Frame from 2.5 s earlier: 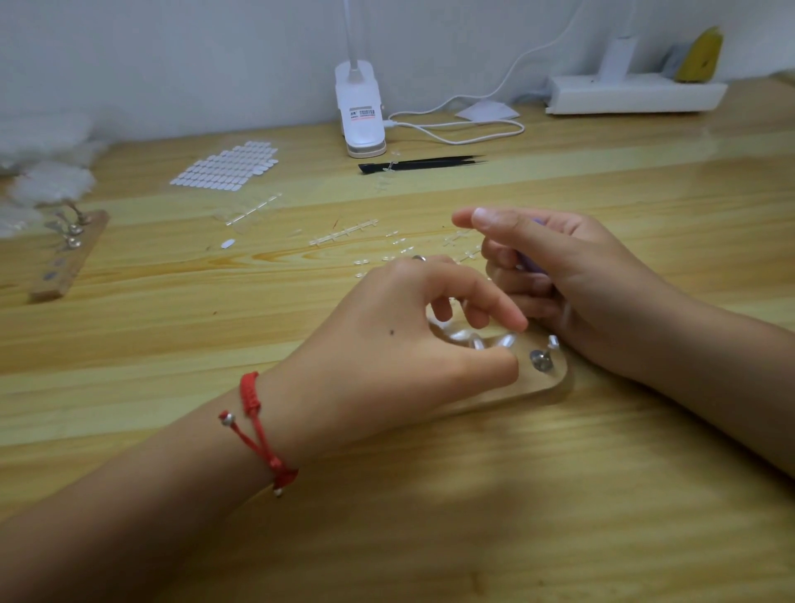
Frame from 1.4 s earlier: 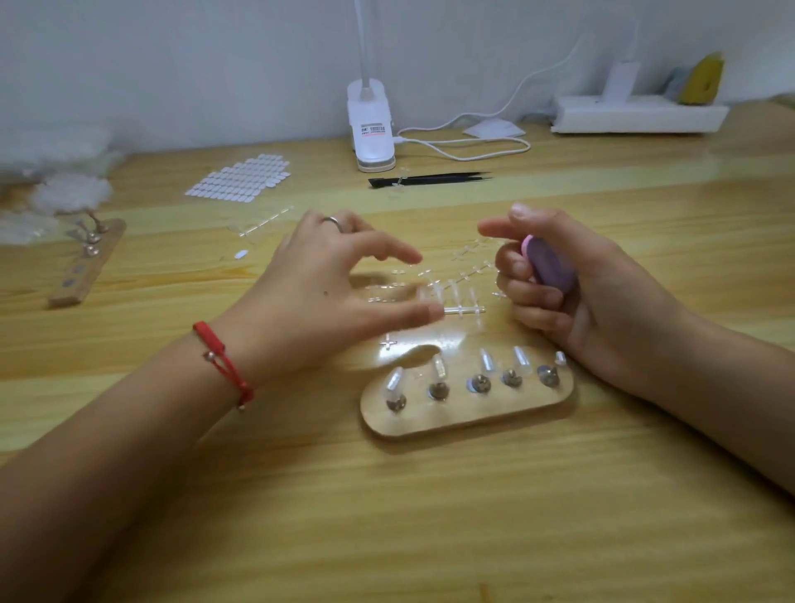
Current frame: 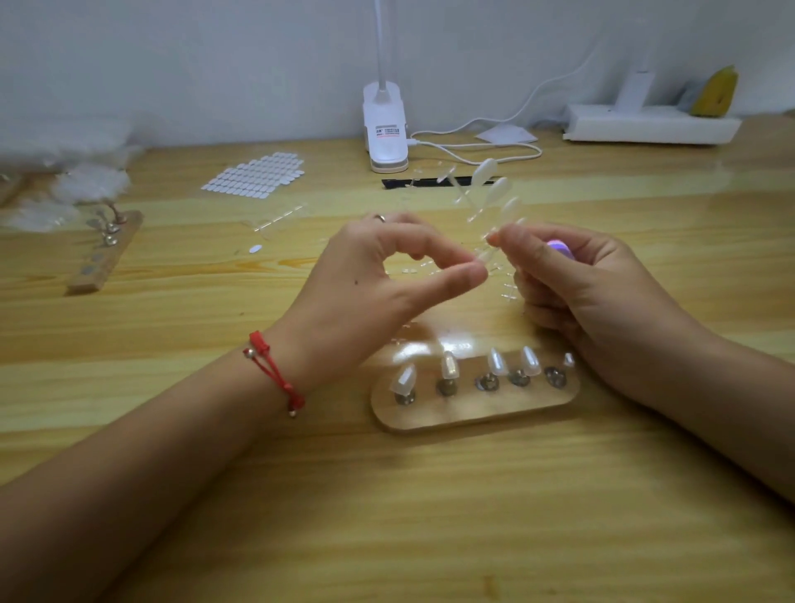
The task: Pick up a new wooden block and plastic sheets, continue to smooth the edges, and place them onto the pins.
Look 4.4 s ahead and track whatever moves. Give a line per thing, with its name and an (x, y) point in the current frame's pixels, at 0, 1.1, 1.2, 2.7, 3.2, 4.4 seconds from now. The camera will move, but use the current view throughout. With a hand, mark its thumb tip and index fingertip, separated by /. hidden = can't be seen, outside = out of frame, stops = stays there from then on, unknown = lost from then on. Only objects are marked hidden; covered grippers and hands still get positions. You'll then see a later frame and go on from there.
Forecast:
pink and purple nail buffer: (559, 251) (544, 269) (543, 269) (542, 261) (464, 284) (475, 269)
clear plastic strip of nail tips: (482, 211) (480, 226) (482, 226) (439, 314) stops
small clear plastic nail tip: (484, 256) (467, 269) (467, 270) (457, 232) (457, 264) (452, 274)
left hand: (496, 272)/(485, 262) (472, 281)/(460, 288) (468, 281)/(457, 291) (456, 238)/(448, 244) (461, 271)/(460, 287) (459, 275)/(452, 291)
right hand: (505, 238)/(486, 245) (473, 277)/(466, 280) (476, 277)/(465, 278) (530, 243)/(475, 236) (484, 276)/(453, 255) (495, 261)/(472, 251)

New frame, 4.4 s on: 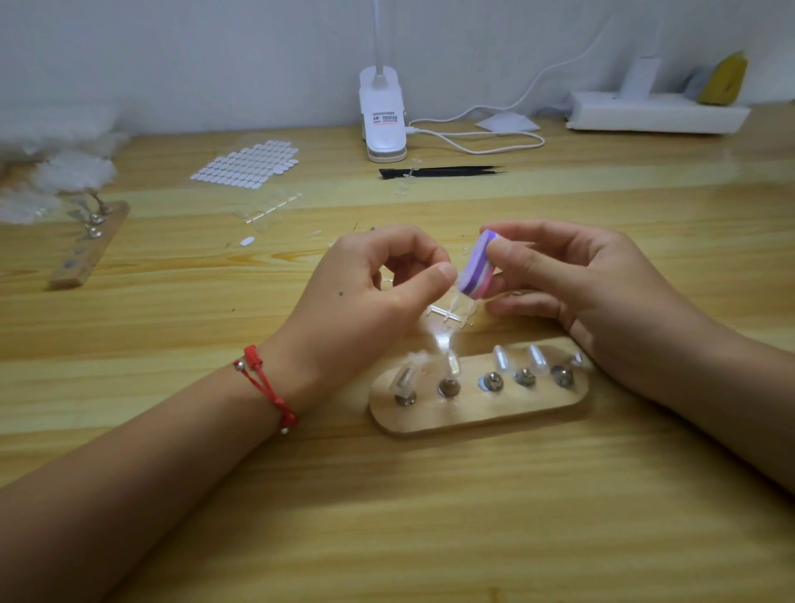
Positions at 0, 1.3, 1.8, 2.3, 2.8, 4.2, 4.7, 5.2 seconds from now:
pink and purple nail buffer: (479, 264) (471, 293) (475, 293) (481, 280) (484, 279) (483, 272) (496, 254) (539, 261)
small clear plastic nail tip: (455, 269) (456, 267) (459, 270) (461, 270) (466, 275) (459, 273) (469, 280) (469, 251)
left hand: (462, 269)/(454, 286) (458, 270)/(456, 288) (458, 271)/(455, 291) (457, 274)/(455, 291) (464, 279)/(462, 293) (455, 272)/(452, 290) (471, 284)/(464, 298) (462, 257)/(470, 258)
right hand: (502, 255)/(476, 244) (474, 283)/(456, 257) (479, 277)/(460, 255) (484, 268)/(462, 248) (486, 265)/(464, 248) (503, 255)/(473, 240) (517, 240)/(489, 225) (471, 261)/(465, 268)

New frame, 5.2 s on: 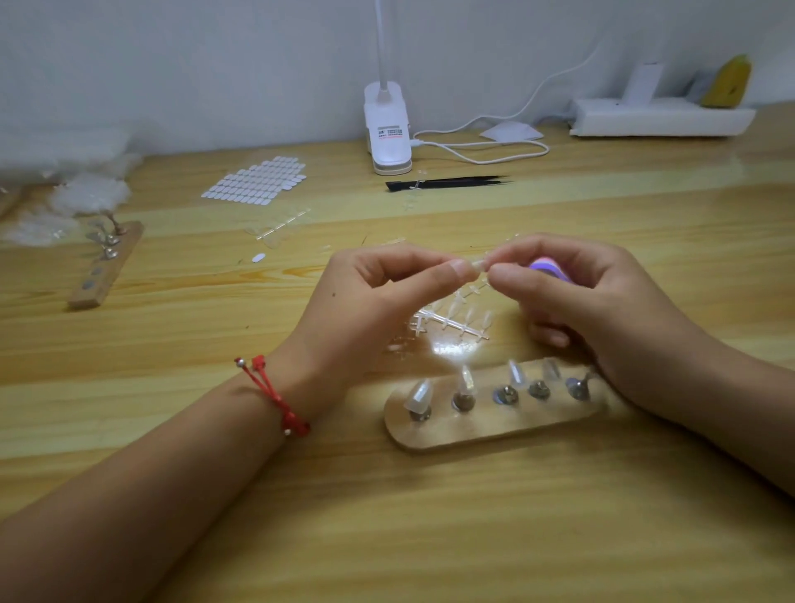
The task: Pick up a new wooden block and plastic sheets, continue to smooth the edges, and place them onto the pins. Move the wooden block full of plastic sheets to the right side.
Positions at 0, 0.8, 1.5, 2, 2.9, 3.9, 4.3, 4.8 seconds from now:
pink and purple nail buffer: (548, 270) (567, 278) (701, 328) (689, 347) (610, 304) stops
rounded wooden block with pins: (493, 403) (493, 403) (493, 403) (493, 403) (493, 403) outside outside outside
small clear plastic nail tip: (479, 265) (481, 282) (595, 340) (591, 363) (588, 366) hidden hidden hidden
left hand: (473, 272)/(480, 272) (477, 293)/(484, 299) (472, 273)/(482, 293) (464, 277)/(477, 297) (476, 279)/(484, 298) outside outside outside
right hand: (482, 276)/(476, 282) (485, 292)/(469, 259) (608, 362)/(587, 334) (611, 386)/(578, 351) (623, 307)/(582, 252) outside outside outside

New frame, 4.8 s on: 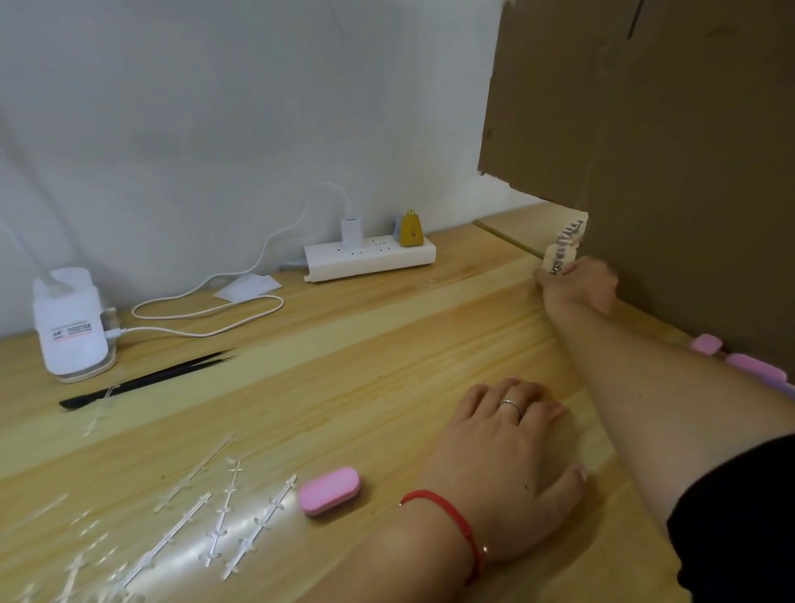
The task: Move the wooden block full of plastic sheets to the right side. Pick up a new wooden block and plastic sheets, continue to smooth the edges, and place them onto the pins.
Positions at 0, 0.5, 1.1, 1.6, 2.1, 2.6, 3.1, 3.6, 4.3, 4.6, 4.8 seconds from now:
pink and purple nail buffer: (329, 491) (329, 491) (329, 491) (329, 491) (330, 448) hidden hidden hidden hidden hidden (304, 461)
left hand: (588, 457)/(568, 388) (590, 458)/(568, 390) (583, 457)/(556, 398) unknown
right hand: (536, 270)/(563, 273) (530, 267)/(566, 273) (527, 272)/(540, 278) (441, 317)/(424, 305) (310, 488)/(288, 429) unknown

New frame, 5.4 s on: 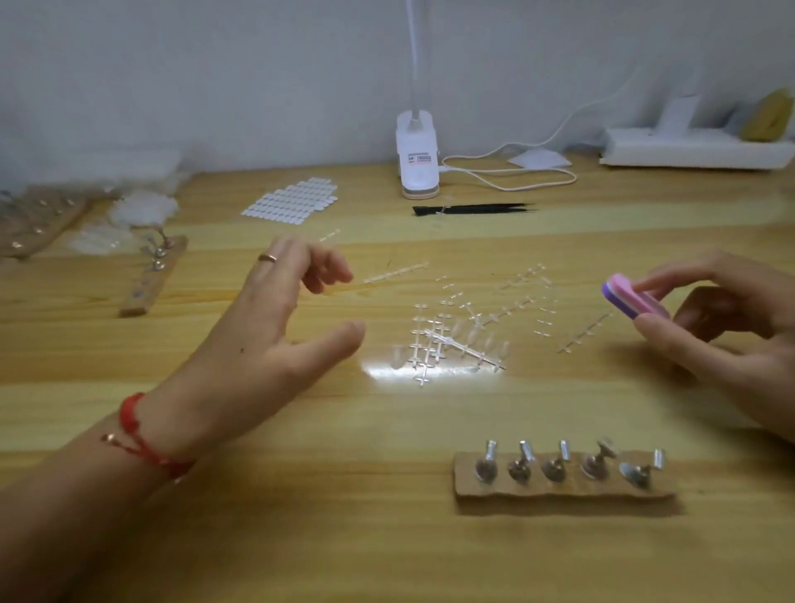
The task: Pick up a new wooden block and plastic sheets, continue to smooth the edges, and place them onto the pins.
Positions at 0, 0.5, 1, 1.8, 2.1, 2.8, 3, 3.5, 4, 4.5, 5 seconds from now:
pink and purple nail buffer: (634, 300) (634, 299) (630, 301) (626, 307) (597, 275) (553, 266) (550, 266) (541, 273) (536, 282) (533, 278) (528, 283)
large clear plastic nail tip: (397, 357) (402, 357) (414, 360) (470, 375) (475, 331) (476, 307) (476, 300) (477, 286) (474, 292) (489, 326) (490, 291)
left hand: (366, 332)/(360, 288) (414, 364)/(404, 350) (413, 368)/(416, 361) (461, 384)/(476, 377) (482, 343)/(490, 316) (516, 329)/(524, 310) (526, 347)/(526, 335) (490, 303)/(489, 285) (476, 295)/(482, 290) (492, 325)/(494, 318) (487, 294)/(496, 291)
right hand: (649, 316)/(633, 277) (641, 320)/(627, 283) (630, 330)/(622, 291) (627, 330)/(603, 298) (611, 286)/(579, 257) (559, 278)/(539, 253) (559, 276)/(540, 252) (550, 283)/(531, 260) (550, 292)/(526, 274) (544, 293)/(528, 271) (546, 311)/(511, 260)

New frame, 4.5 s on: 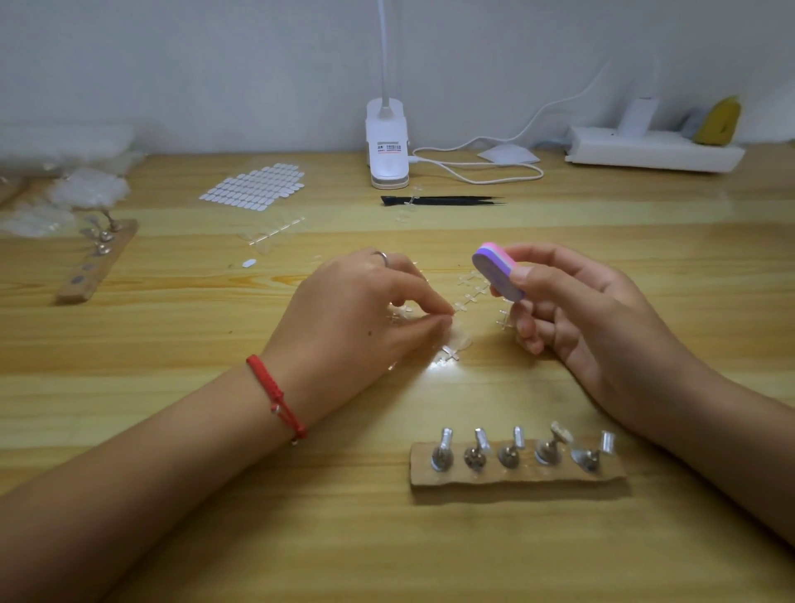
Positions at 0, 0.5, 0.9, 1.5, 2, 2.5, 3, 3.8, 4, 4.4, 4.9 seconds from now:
pink and purple nail buffer: (499, 271) (494, 274) (507, 280) (500, 283) (472, 300) (472, 311) (489, 305) (495, 292) (481, 300) (472, 304) (465, 310)
large clear plastic nail tip: (453, 317) (453, 280) (466, 294) (456, 285) (452, 286) (454, 288) (472, 304) (469, 287) (467, 303) (456, 297) (447, 288)
left hand: (455, 315)/(457, 309) (450, 282)/(459, 280) (472, 305)/(475, 279) (462, 297)/(466, 275) (457, 298)/(459, 281) (451, 294)/(410, 275) (468, 299)/(422, 282) (465, 286)/(465, 298) (467, 303)/(463, 322) (462, 296)/(456, 316) (455, 284)/(447, 307)
right hand: (505, 282)/(490, 261) (507, 300)/(473, 248) (509, 284)/(464, 271) (497, 288)/(463, 275) (493, 308)/(463, 271) (489, 306)/(451, 284) (490, 300)/(468, 288) (500, 285)/(468, 266) (488, 297)/(462, 267) (497, 304)/(462, 267) (487, 311)/(458, 274)

